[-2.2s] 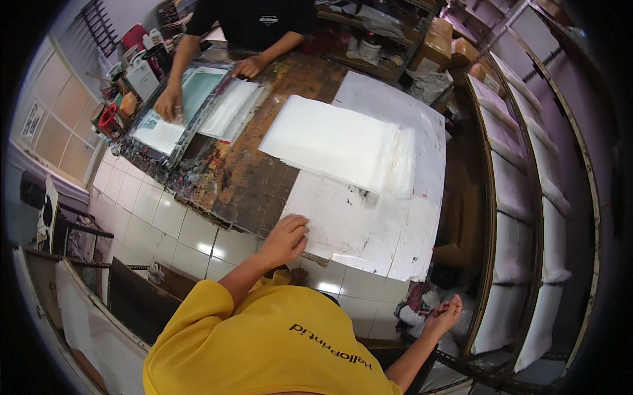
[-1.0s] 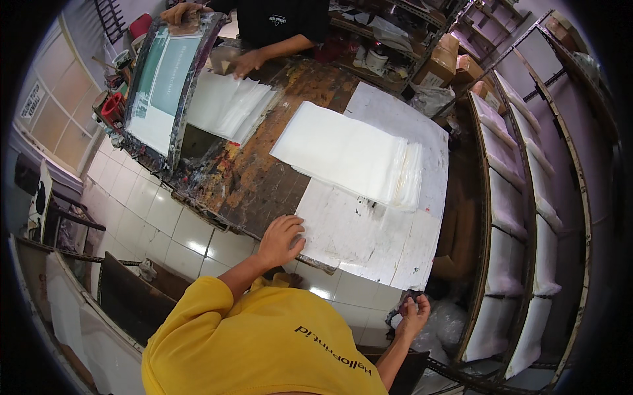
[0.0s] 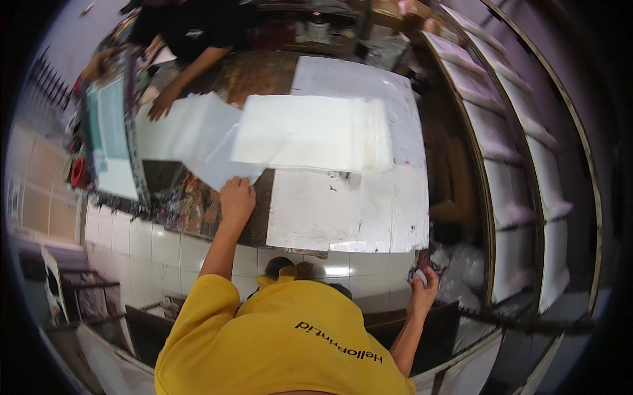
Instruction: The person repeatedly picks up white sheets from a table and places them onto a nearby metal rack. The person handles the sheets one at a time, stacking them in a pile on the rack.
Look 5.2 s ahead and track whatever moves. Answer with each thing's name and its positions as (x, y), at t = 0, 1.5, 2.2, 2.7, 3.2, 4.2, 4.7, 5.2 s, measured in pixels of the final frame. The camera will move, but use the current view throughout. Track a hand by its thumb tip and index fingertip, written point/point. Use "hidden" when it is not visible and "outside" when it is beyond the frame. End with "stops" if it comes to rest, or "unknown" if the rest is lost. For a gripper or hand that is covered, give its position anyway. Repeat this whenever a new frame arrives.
translucent white printed sheet: (224, 146) (467, 347) (472, 371) (469, 374) (481, 374) hidden hidden hidden
translucent white printed sheet: hidden hidden hidden hidden hidden (211, 160) (312, 195) (342, 207)
left hand: (249, 192)/(245, 186) (379, 236)/(388, 231) (381, 232)/(389, 225) (382, 232)/(388, 227) (385, 241)/(391, 235) (243, 191)/(241, 190) (349, 240)/(347, 235) (483, 335)/(521, 306)
right hand: (415, 275)/(426, 268) (466, 340)/(469, 335) outside outside (457, 320)/(463, 318) (449, 261)/(451, 258) (365, 233)/(362, 219) (401, 228)/(396, 224)

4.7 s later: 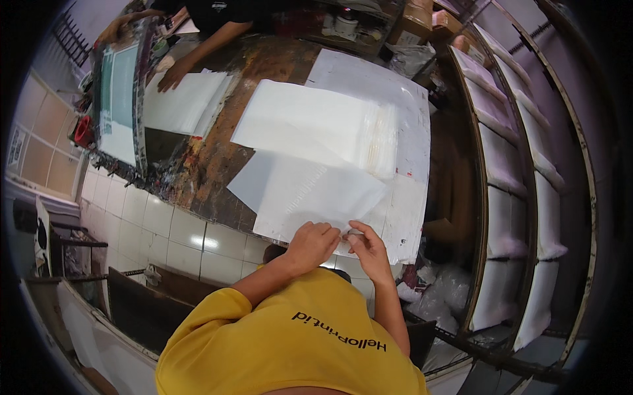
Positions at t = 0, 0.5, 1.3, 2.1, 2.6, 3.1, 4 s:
translucent white printed sheet: (307, 190) (336, 208) (376, 222) (385, 223) (385, 210) (442, 223) (450, 245)
left hand: (336, 242)/(334, 237) (438, 381)/(488, 360) (571, 342)/(571, 335) unknown
right hand: (353, 238)/(353, 223) (391, 239)/(388, 234) (429, 236)/(426, 234) (437, 238)/(434, 234) (441, 234)/(438, 230) (474, 247)/(474, 242) (466, 255)/(467, 247)

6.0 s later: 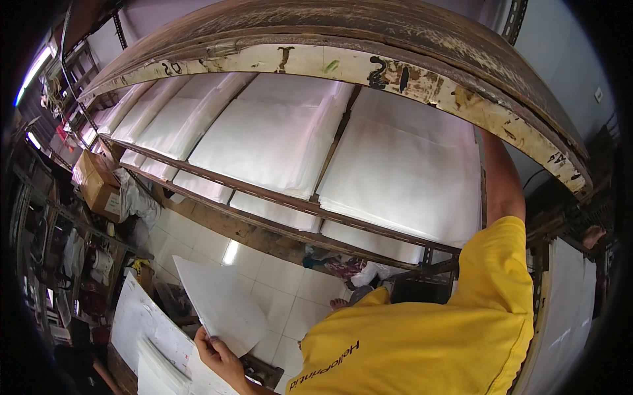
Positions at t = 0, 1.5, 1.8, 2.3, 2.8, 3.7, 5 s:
translucent white printed sheet: (410, 148) hidden hidden hidden (357, 229) hidden hidden
translucent white printed sheet: (222, 304) (213, 296) (241, 296) (260, 309) (234, 316) (406, 162) hidden
translucent white printed sheet: hidden hidden outside outside outside (147, 289) (213, 343)
left hand: (211, 340)/(207, 329) outside outside outside outside (158, 328)/(157, 321) (260, 311)/(250, 307)
right hand: (465, 97)/(468, 97) (218, 281)/(222, 281) (226, 272)/(225, 274) (247, 286)/(240, 283) (240, 279)/(233, 268) (482, 173)/(482, 164) (246, 291)/(246, 288)

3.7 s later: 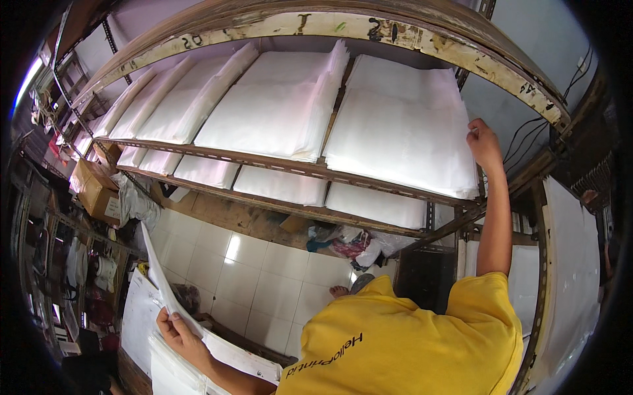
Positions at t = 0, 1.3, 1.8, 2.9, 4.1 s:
translucent white printed sheet: (401, 133) hidden hidden hidden (399, 112)
translucent white printed sheet: (158, 275) (231, 320) (231, 288) (213, 305) (145, 227)
left hand: (172, 315)/(169, 309) (275, 286)/(265, 282) (217, 379)/(210, 383) outside outside
right hand: (473, 135)/(472, 127) (260, 267)/(258, 266) (247, 256)/(242, 255) (222, 269)/(219, 266) (170, 168)/(168, 162)

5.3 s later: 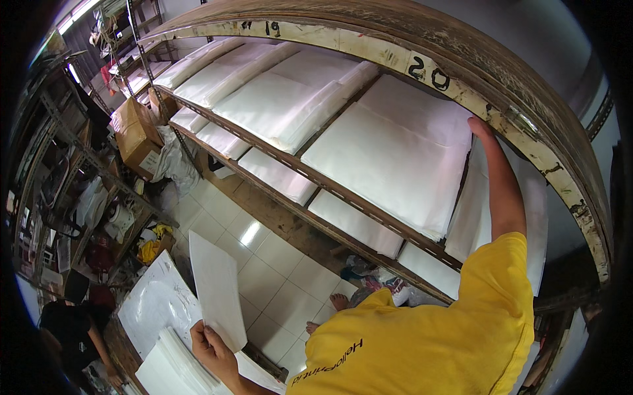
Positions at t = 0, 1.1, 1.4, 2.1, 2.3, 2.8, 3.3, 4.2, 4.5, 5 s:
translucent white printed sheet: (218, 288) (232, 304) (235, 304) (224, 289) (240, 291) (250, 282) (324, 120) (401, 145) (402, 143) (397, 145)
translucent white printed sheet: hidden hidden hidden hidden outside (170, 390) (166, 394) (160, 334) (181, 331) (203, 336)
left hand: (204, 328)/(209, 325) (270, 322)/(261, 321) (248, 358)/(241, 349) outside outside outside outside (162, 366)/(158, 355) (180, 363)/(179, 353) (212, 363)/(211, 354)
right hand: (471, 109)/(473, 101) (244, 301)/(244, 295) (221, 290)/(225, 287) (203, 258)/(199, 261) (215, 259)/(211, 263) (244, 267)/(235, 262) (415, 113)/(409, 103) (461, 168)/(461, 163) (459, 170)/(459, 168) (363, 212)/(364, 202)

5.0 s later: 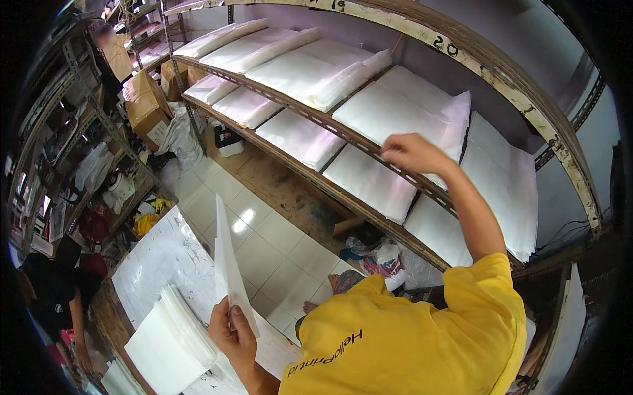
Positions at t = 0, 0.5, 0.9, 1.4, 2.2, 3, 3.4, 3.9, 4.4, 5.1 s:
translucent white printed sheet: (231, 267) (242, 272) (250, 281) (283, 230) (266, 238) (266, 83) (325, 68) (331, 83) (289, 75) hidden
translucent white printed sheet: hidden hidden hidden outside (145, 371) (161, 304) (148, 202) (196, 163) (180, 132) (163, 126)
left hand: (231, 308)/(231, 298) (235, 316)/(234, 306) (303, 275)/(296, 265) (194, 349)/(183, 351) (163, 385)/(161, 385) (144, 307)/(137, 301) (158, 247)/(153, 240) (182, 206)/(179, 198) (222, 184)/(213, 170) (161, 271)/(154, 268)
right hand: (387, 158)/(386, 153) (365, 150)/(366, 145) (314, 239)/(288, 211) (305, 184)/(305, 187) (278, 214)/(268, 209) (310, 39)/(309, 38) (379, 47)/(380, 47) (392, 56)/(396, 56) (286, 65)/(277, 58) (193, 99)/(198, 100)

